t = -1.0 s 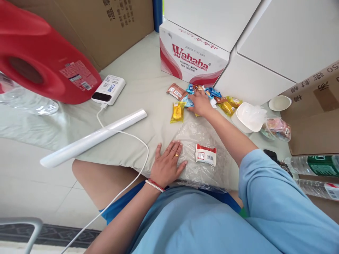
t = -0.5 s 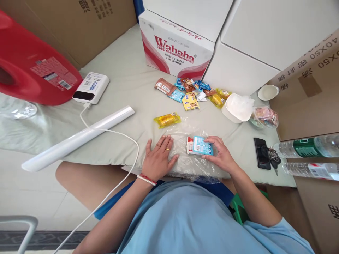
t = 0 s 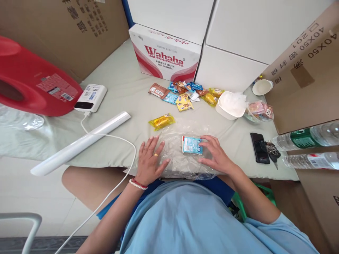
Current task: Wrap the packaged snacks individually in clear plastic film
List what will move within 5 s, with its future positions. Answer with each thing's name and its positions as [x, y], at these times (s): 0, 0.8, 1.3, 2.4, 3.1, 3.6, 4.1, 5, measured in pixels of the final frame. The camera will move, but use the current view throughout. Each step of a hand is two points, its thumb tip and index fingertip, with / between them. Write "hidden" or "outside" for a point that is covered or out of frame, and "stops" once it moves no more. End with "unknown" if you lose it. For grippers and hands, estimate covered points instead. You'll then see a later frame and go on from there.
red and white snack packet: [184, 145] [184, 145] hidden hidden [187, 144] [187, 144] [187, 144] [198, 144]
clear plastic film sheet: [183, 150] [185, 141] [184, 142] [191, 140] [192, 143] [192, 144] [190, 144] [201, 146]
left hand: [168, 160]/[167, 142] [159, 129]/[157, 124] [193, 147]/[197, 142] [195, 147]/[198, 143] [174, 139]/[179, 137] [174, 142]/[180, 141] [172, 141]/[169, 137] [201, 150]/[200, 153]
right hand: [199, 163]/[198, 146] [213, 141]/[211, 141] [194, 126]/[195, 119] [196, 125]/[196, 126] [193, 152]/[188, 154] [193, 153]/[188, 154] [193, 157]/[188, 156] [210, 145]/[208, 144]

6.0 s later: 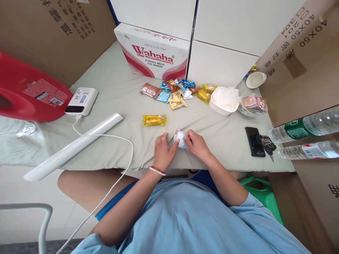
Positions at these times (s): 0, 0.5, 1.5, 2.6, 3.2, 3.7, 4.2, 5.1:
red and white snack packet: [190, 141] [190, 140] [256, 102] hidden hidden [256, 101] stops
clear plastic film sheet: [181, 139] [190, 140] [256, 102] hidden hidden [256, 101] stops
clear plastic film sheet: hidden hidden hidden hidden hidden [232, 100] [221, 127] [189, 148]
left hand: [176, 143]/[173, 137] [194, 155]/[197, 154] [172, 150]/[175, 148] [172, 150]/[175, 147] [173, 150]/[174, 149] [170, 151]/[175, 149] [173, 148]/[175, 147] [182, 154]/[178, 155]
right hand: [185, 138]/[187, 140] [198, 139]/[194, 140] [261, 101]/[256, 100] unknown

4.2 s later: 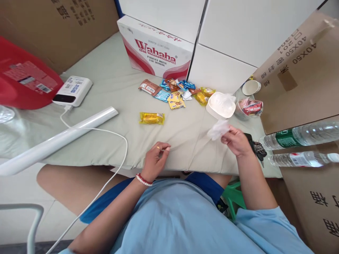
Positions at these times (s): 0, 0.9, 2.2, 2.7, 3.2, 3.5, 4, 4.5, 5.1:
clear plastic film sheet: [218, 130] [187, 149] [194, 152] [193, 143] [180, 146] [181, 149] [176, 149] [178, 153] [189, 153]
left hand: [169, 148]/[171, 147] [179, 155]/[174, 155] [195, 156]/[186, 156] [182, 155]/[173, 159] [160, 153]/[153, 153] [175, 159]/[163, 142] [153, 139]/[150, 144] [153, 145]/[149, 149] [179, 137]/[178, 139]
right hand: [221, 132]/[222, 131] [193, 149]/[193, 144] [206, 154]/[205, 153] [207, 146]/[204, 138] [199, 141]/[200, 144] [199, 147]/[200, 150] [200, 157]/[201, 146] [200, 136]/[201, 137] [199, 138]/[200, 137]

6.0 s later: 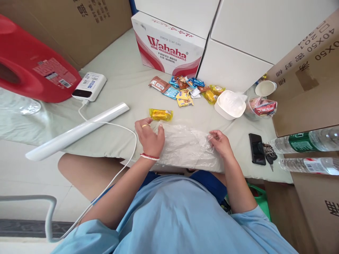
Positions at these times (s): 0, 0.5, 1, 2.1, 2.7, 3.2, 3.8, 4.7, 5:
clear plastic film sheet: [185, 146] [193, 145] [185, 143] stops
brown snack packet: [159, 85] [159, 85] [159, 85] [154, 84] [185, 130] [183, 133] stops
light blue snack packet: [171, 92] [171, 92] [171, 92] [171, 92] [171, 92] [167, 92] [192, 124] [187, 136] [187, 136]
left hand: [161, 127]/[156, 123] [179, 137]/[180, 127] [181, 138]/[182, 128] [182, 139]/[180, 125] [173, 132]/[177, 121] [175, 133]/[178, 123] [175, 133]/[178, 124] [166, 138]/[167, 130] [160, 163]/[162, 159]
right hand: [207, 136]/[209, 135] [214, 129]/[216, 137] [194, 133]/[194, 131] [157, 90]/[157, 77] [189, 139]/[186, 127] [170, 101]/[171, 93] [195, 126]/[188, 121] [197, 165]/[195, 150] [208, 166]/[205, 165]

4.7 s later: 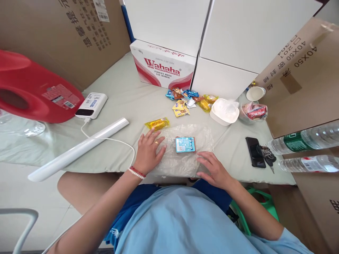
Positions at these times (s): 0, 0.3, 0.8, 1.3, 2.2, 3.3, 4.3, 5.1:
clear plastic film sheet: [183, 150] [185, 151] [186, 140] [186, 138] [186, 143] [181, 146] [187, 144] [180, 142]
left hand: [165, 148]/[166, 140] [160, 174]/[163, 170] [164, 137]/[160, 141] [161, 134]/[163, 129] [177, 150]/[182, 153] [168, 146]/[163, 138] [186, 154]/[189, 146] [175, 144]/[174, 143]
right hand: [198, 172]/[195, 158] [209, 173]/[206, 172] [208, 140]/[208, 144] [196, 127]/[194, 124] [186, 149]/[176, 144] [183, 155]/[176, 151] [199, 145]/[200, 141] [185, 141]/[181, 137]

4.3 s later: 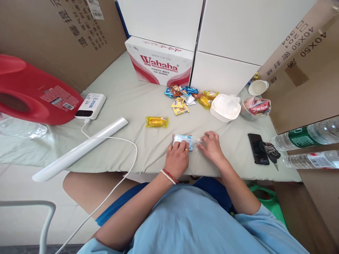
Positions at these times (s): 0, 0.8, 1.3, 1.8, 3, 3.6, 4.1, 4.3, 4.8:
clear plastic film sheet: [187, 143] [179, 140] [201, 145] hidden hidden hidden [250, 103] stops
brown snack packet: hidden hidden [200, 146] hidden hidden hidden [250, 103] stops
clear plastic film sheet: hidden hidden hidden hidden [233, 102] [231, 106] [191, 155] stops
left hand: [186, 152]/[189, 144] [175, 143]/[174, 141] [201, 165]/[211, 159] [181, 153]/[185, 148] [181, 153]/[186, 148] [182, 153]/[186, 150] [190, 155]/[188, 157] [188, 156]/[186, 157] [177, 154]/[173, 143]
right hand: [199, 143]/[200, 138] [184, 139]/[181, 136] [202, 148]/[201, 147] unknown

